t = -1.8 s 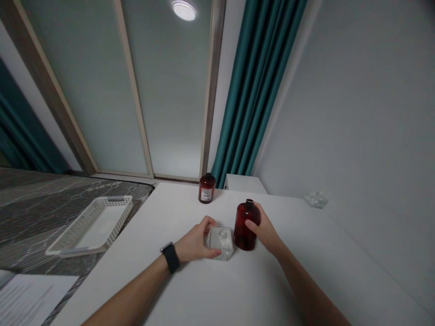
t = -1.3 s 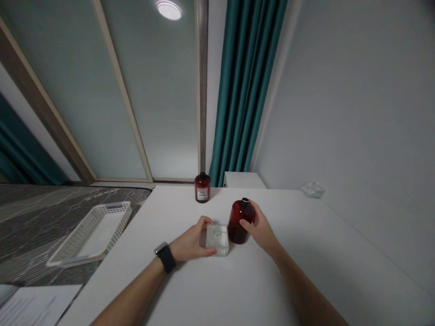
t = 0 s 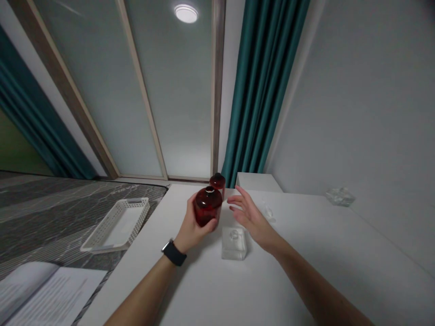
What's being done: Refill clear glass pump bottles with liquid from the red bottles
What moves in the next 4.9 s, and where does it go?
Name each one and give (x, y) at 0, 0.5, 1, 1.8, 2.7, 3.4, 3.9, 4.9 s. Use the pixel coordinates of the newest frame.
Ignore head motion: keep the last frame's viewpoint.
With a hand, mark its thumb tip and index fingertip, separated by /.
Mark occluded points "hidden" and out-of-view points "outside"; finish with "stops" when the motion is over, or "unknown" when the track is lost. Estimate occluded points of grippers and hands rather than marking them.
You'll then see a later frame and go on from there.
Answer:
red bottle with white label: (207, 206) (204, 215) (208, 218) (214, 221) (221, 219) (221, 216) (222, 214) (224, 211)
square clear glass bottle: (234, 243) (234, 243) (238, 232) (240, 231) (240, 231) (243, 232) (242, 234) (242, 236)
left hand: (217, 219)/(202, 192) (202, 214)/(203, 196) (217, 223)/(208, 200) (219, 227)/(212, 199) (227, 236)/(225, 207) (217, 228)/(230, 207) (219, 228)/(231, 205) (218, 223)/(238, 209)
right hand: (233, 213)/(234, 189) (234, 255)/(235, 220) (237, 242)/(240, 218) (241, 242)/(242, 217) (239, 242)/(243, 219) (240, 243)/(241, 216) (240, 245)/(239, 217) (239, 246)/(239, 217)

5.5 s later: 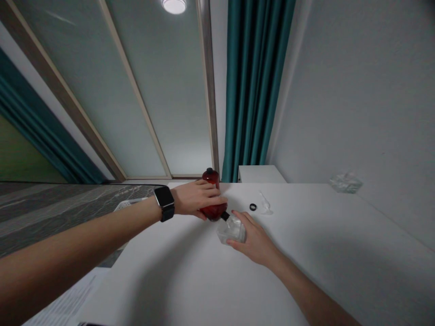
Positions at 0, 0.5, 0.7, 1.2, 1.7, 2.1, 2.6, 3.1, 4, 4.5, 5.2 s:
left hand: (206, 217)/(226, 203) (205, 218)/(226, 203) (206, 218)/(227, 204) (205, 219)/(227, 203) (205, 218)/(227, 203) (205, 218)/(227, 204) (206, 217)/(228, 204) (206, 216)/(228, 205) (207, 215)/(230, 205) (209, 218)/(227, 204) (214, 223)/(224, 198)

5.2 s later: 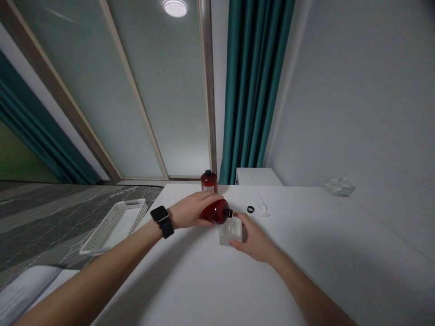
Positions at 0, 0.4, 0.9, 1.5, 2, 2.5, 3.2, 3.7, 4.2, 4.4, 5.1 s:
red bottle with white label: (215, 211) (208, 207) (202, 219) (203, 219) (205, 218) (204, 221) (199, 220) (208, 221) (207, 223) (211, 226) (217, 231)
square clear glass bottle: (231, 231) (229, 231) (221, 228) (220, 226) (219, 218) (219, 212) (219, 204) stops
small black bottle cap: (250, 209) (250, 209) (250, 209) (250, 209) (250, 209) (250, 209) (250, 209) (250, 209) (250, 208) (244, 205) (234, 206)
left hand: (214, 226)/(224, 200) (212, 221)/(208, 193) (207, 222)/(201, 200) (206, 223)/(201, 199) (201, 222)/(204, 202) (200, 231)/(202, 207) (190, 219)/(198, 198) (211, 228)/(206, 203) (203, 221)/(203, 201) (210, 227)/(208, 205) (208, 230)/(214, 220)
right hand: (231, 241)/(230, 217) (232, 241)/(230, 214) (232, 238)/(231, 212) (232, 231)/(233, 207) (231, 223)/(232, 203) (231, 218)/(231, 200) (240, 213)/(244, 192) (251, 211)/(246, 201) (250, 209)/(245, 202) (243, 208)/(239, 201) (236, 205)/(235, 205)

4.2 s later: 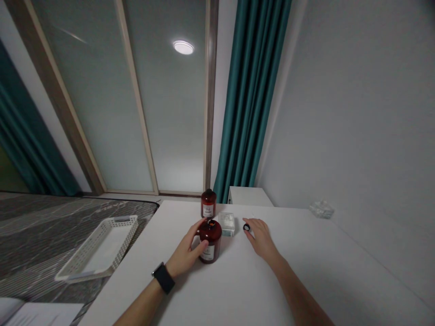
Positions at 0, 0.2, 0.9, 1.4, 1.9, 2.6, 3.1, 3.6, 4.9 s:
red bottle with white label: (209, 242) (214, 245) (221, 249) stops
small black bottle cap: (247, 227) (242, 225) (236, 225) (225, 229) stops
left hand: (206, 240)/(205, 219) (213, 245)/(210, 224) (212, 248)/(219, 238) (216, 251)/(222, 241) (216, 250)/(222, 241) (216, 249)/(222, 240) (217, 250)/(222, 240) (215, 251)/(222, 240) (228, 233)/(227, 229)
right hand: (247, 229)/(242, 221) (241, 227)/(238, 220) (238, 224)/(236, 224) (229, 232)/(227, 233) (228, 234)/(224, 231) (233, 236)/(231, 224) (234, 235)/(231, 224) (229, 241)/(227, 222) (229, 243)/(230, 217)

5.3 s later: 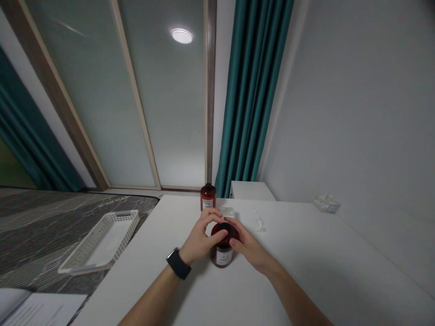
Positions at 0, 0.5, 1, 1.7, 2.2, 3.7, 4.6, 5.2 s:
red bottle with white label: (223, 245) (219, 250) (218, 250) (219, 248) (213, 241) (182, 214) stops
square clear glass bottle: (228, 215) (228, 215) (228, 215) (228, 215) (228, 215) (228, 215) (226, 220) (224, 232)
small black bottle cap: (226, 227) (221, 231) (220, 230) (220, 229) (213, 222) (180, 199) stops
left hand: (225, 230)/(224, 227) (227, 235)/(219, 229) (225, 234)/(218, 231) (215, 238)/(218, 224) (212, 241)/(215, 217) (194, 222)/(197, 223) (228, 226)/(223, 207) (226, 240)/(222, 220)
right hand: (230, 242)/(223, 219) (225, 250)/(218, 226) (226, 250)/(217, 226) (224, 247)/(223, 226) (228, 238)/(225, 223) (221, 251)/(215, 243) (245, 223)/(241, 220) (262, 232)/(255, 216)

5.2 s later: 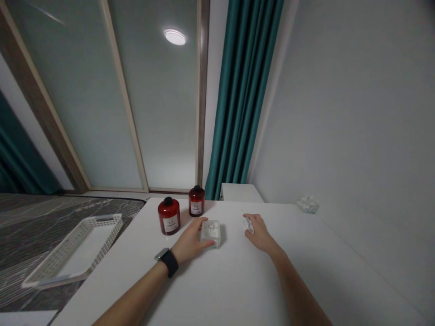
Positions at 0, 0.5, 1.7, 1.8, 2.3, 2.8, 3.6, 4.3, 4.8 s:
white pump head with tube: (249, 224) (250, 226) (229, 225) (228, 227) (216, 222) (209, 220) (210, 220) (207, 224) (209, 226)
left hand: (213, 242)/(210, 222) (211, 246)/(208, 225) (211, 250)/(208, 228) stops
right hand: (249, 232)/(243, 217) (248, 233)/(243, 218) (242, 218)/(227, 222) (239, 219)/(225, 223) (220, 211)/(214, 221) (210, 207)/(209, 222) (212, 205)/(209, 222) (206, 216)/(208, 228) (209, 235)/(210, 215)

